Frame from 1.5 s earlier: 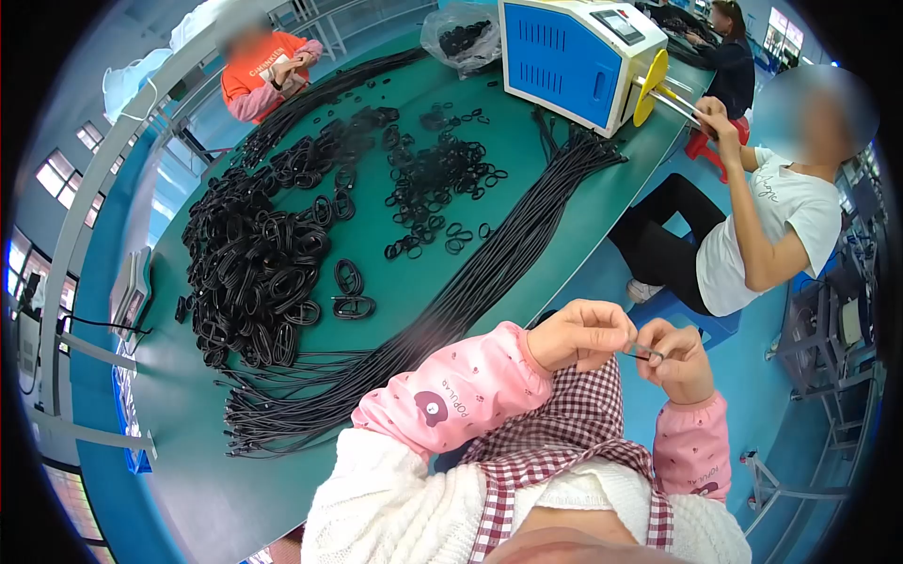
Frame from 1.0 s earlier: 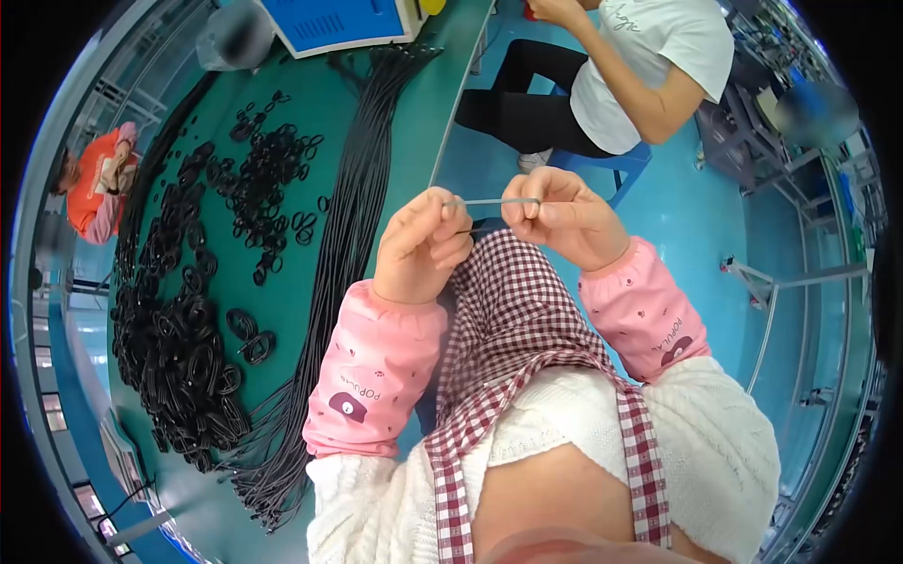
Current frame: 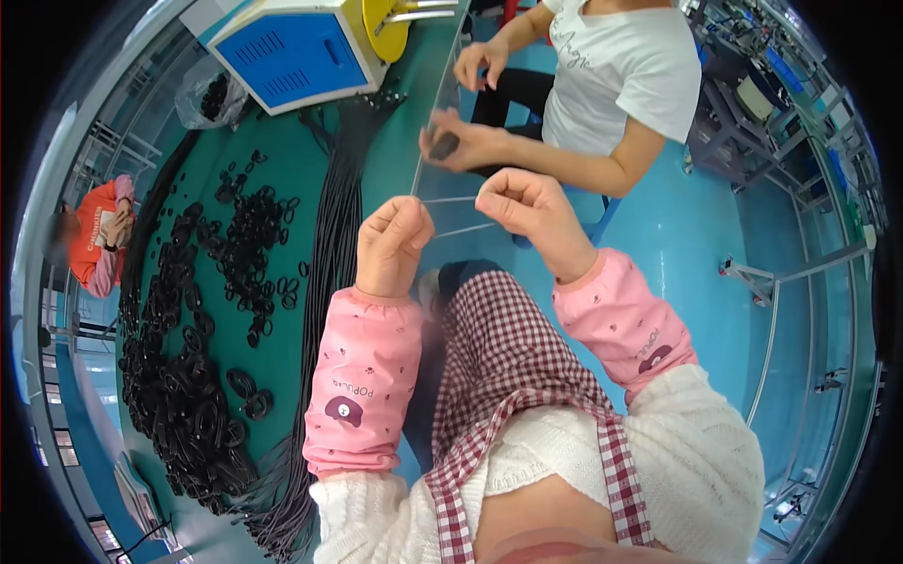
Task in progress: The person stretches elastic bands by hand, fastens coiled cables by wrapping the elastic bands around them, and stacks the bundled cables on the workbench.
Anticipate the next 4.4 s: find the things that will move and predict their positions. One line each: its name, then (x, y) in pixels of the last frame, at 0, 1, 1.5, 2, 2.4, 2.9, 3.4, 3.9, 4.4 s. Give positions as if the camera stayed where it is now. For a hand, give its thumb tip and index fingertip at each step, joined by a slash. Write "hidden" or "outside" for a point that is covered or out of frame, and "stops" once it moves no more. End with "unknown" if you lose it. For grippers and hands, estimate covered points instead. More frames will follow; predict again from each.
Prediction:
black elastic band: (451, 214) (461, 198) (457, 208) (457, 209) (455, 208) (458, 217) stops
left hand: (409, 202)/(418, 220) (427, 179)/(432, 189) (428, 182)/(435, 195) (429, 185)/(437, 196) (431, 186)/(439, 196) (433, 191)/(438, 203) stops
right hand: (478, 201)/(481, 208) (480, 184)/(482, 190) (474, 199)/(475, 207) (473, 202)/(474, 209) (471, 210)/(472, 214) (476, 214)/(477, 217) (474, 215)/(478, 221) (478, 221)/(484, 227) (482, 220)/(486, 225)

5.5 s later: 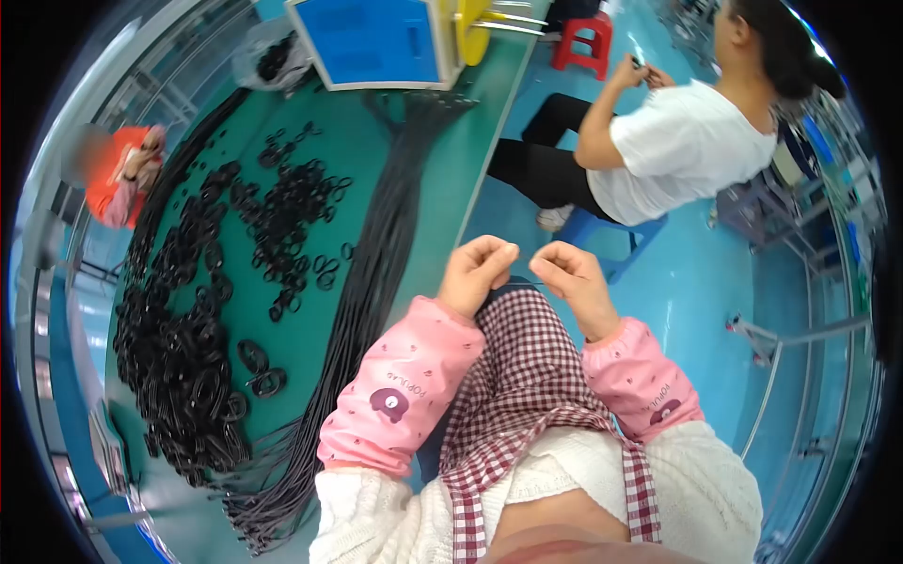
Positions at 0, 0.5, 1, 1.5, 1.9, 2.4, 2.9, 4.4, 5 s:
black elastic band: (522, 271) (519, 266) (530, 269) (552, 268) (558, 266) (557, 257) (564, 258) (543, 255) (553, 253)
coiled black cable: (638, 65) (638, 65) (638, 65) (638, 65) (638, 65) (638, 65) (638, 65) (638, 65) (575, 253)
left hand: (512, 249)/(514, 256) (509, 245)/(510, 256) (511, 245)/(512, 256) (530, 249)/(531, 258) (538, 245)/(538, 256) (536, 232)/(535, 245) (541, 235)/(541, 246) (520, 236)/(520, 249) (540, 228)/(533, 232)
right hand: (535, 263)/(533, 268) (534, 264)/(531, 270) (554, 263)/(552, 269) (576, 264)/(574, 271) (580, 260)/(579, 268) (580, 254)/(578, 259) (591, 259)/(588, 261) (576, 259)/(569, 262) (582, 244)/(584, 239)

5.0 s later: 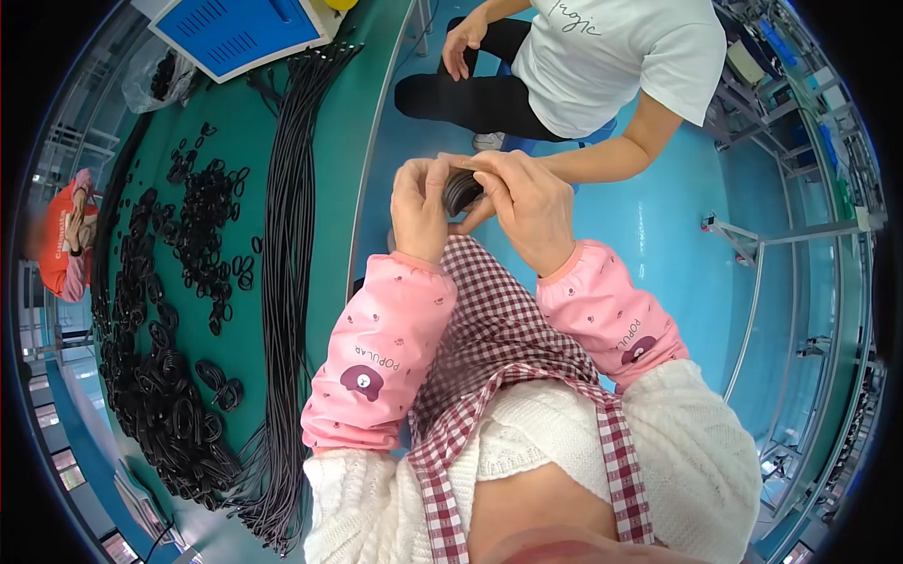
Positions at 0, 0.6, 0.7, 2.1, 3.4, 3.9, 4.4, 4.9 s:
black elastic band: (457, 190) hidden hidden hidden hidden hidden (381, 288) hidden
coiled black cable: (461, 192) (460, 183) (463, 183) (309, 343) (327, 331) (325, 333) (341, 336) (339, 334)
left hand: (439, 164)/(436, 169) (432, 129)/(446, 126) (435, 125)/(451, 118) (310, 286)/(380, 250) (399, 320)/(402, 255) (399, 309)/(412, 284) (355, 294)/(409, 273) (387, 304)/(395, 252)
right hand: (486, 173)/(486, 167) (469, 193)/(443, 145) (473, 184)/(446, 139) (362, 323)/(305, 242) (380, 288)/(359, 234) (373, 269)/(369, 245) (382, 248)/(379, 242) (385, 262)/(378, 246)

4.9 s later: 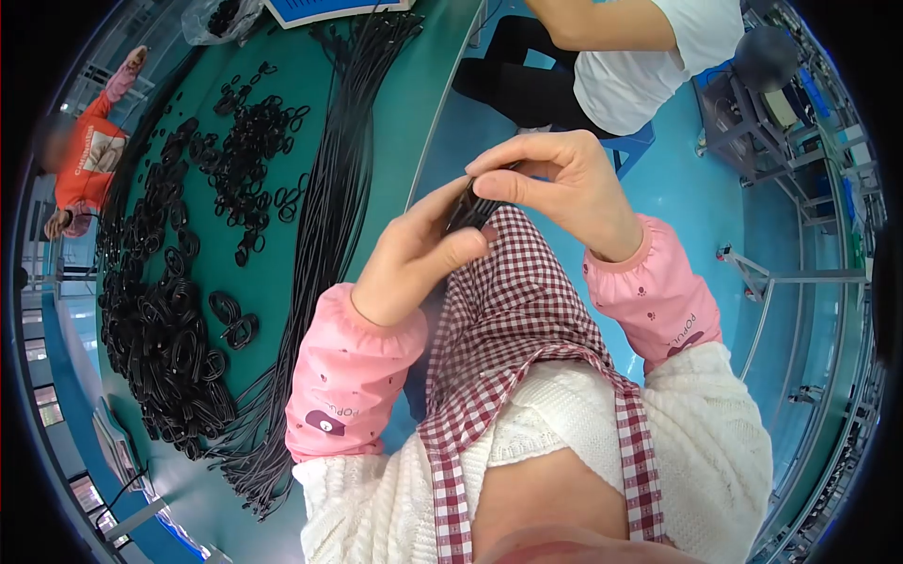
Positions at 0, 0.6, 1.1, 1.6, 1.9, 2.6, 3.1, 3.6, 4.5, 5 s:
coiled black cable: (473, 209) (287, 260) (123, 388) hidden hidden hidden hidden hidden hidden hidden
black elastic band: hidden hidden hidden (241, 251) (212, 256) (206, 272) hidden hidden (236, 266) (236, 266)
black elastic band: hidden hidden hidden hidden (254, 245) (240, 243) (245, 219) (267, 213) (429, 214) (489, 224)
left hand: (476, 226)/(481, 187) (301, 287)/(270, 246) (128, 362)/(121, 372) (238, 261)/(236, 249) (213, 251)/(215, 244) (206, 264)/(197, 244) (231, 236)/(237, 218) (211, 238)/(211, 215) (416, 219)/(418, 215) (455, 216)/(459, 222)
right hand: (487, 182)/(477, 170) (420, 235)/(401, 205) (436, 246)/(422, 229) (447, 244)/(432, 231) (406, 254)/(391, 242) (245, 243)/(243, 236) (254, 219)/(253, 208) (268, 207)/(264, 193) (441, 204)/(437, 195) (532, 238)/(513, 235)

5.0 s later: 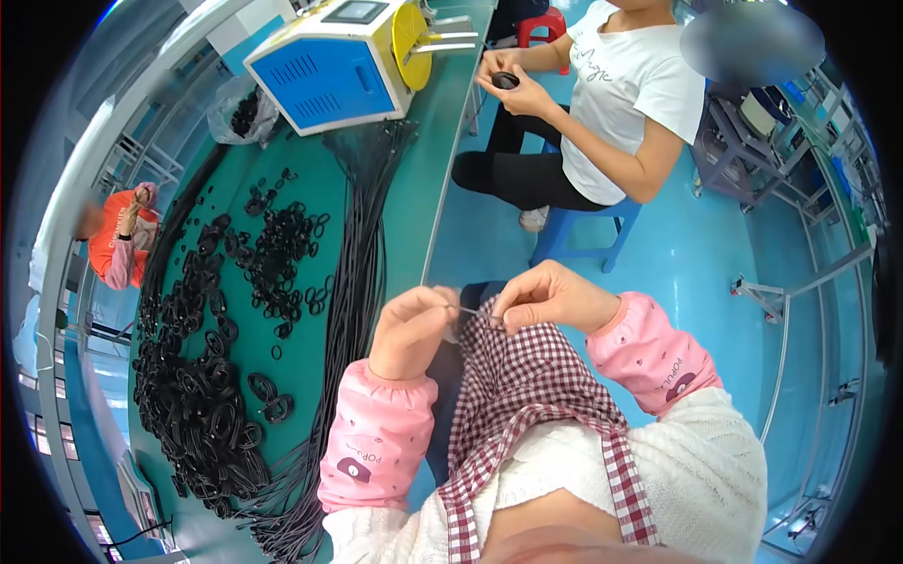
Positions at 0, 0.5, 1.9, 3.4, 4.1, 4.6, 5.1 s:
black elastic band: (473, 314) (462, 304) (434, 301) (414, 320) hidden hidden hidden
coiled black cable: (505, 80) (505, 80) (437, 294) (412, 320) (243, 345) (158, 436) hidden
left hand: (442, 312)/(447, 315) (420, 308)/(429, 314) (425, 310)/(436, 270) (393, 309)/(438, 308) (254, 358)/(239, 333) (170, 428)/(149, 420) (163, 436)/(147, 432)
right hand: (508, 321)/(494, 320) (493, 305)/(497, 309) (444, 270)/(429, 263) (418, 282)/(419, 289) (431, 299)/(414, 278) (428, 322)/(417, 310) (389, 345)/(378, 337)

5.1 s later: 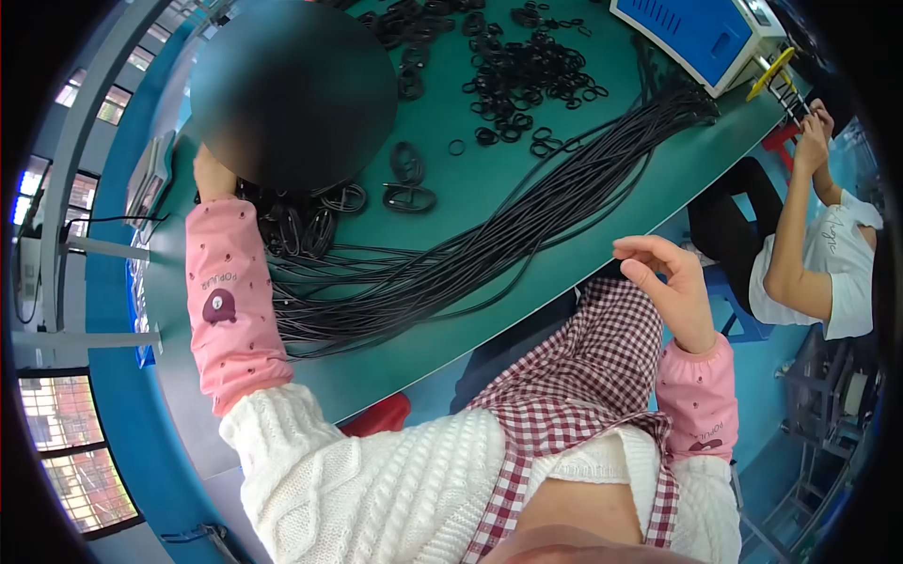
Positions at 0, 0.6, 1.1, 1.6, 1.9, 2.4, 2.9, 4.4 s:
black elastic band: (456, 147) (454, 148) (667, 235) (712, 265) (731, 282) (732, 301) stops
left hand: (238, 132)/(222, 118) (450, 153)/(449, 140) (655, 241)/(657, 231) (689, 259)/(691, 259) (706, 258)/(709, 266) (732, 268)/(724, 285) (707, 267)/(700, 280) (721, 322)/(733, 265)
right hand: (629, 267)/(621, 249) (639, 273)/(632, 255) (661, 252)/(659, 243) (718, 281)/(715, 265) (736, 293)/(730, 294) (720, 327)/(712, 317) (747, 327)/(739, 333) (751, 308)/(750, 274)

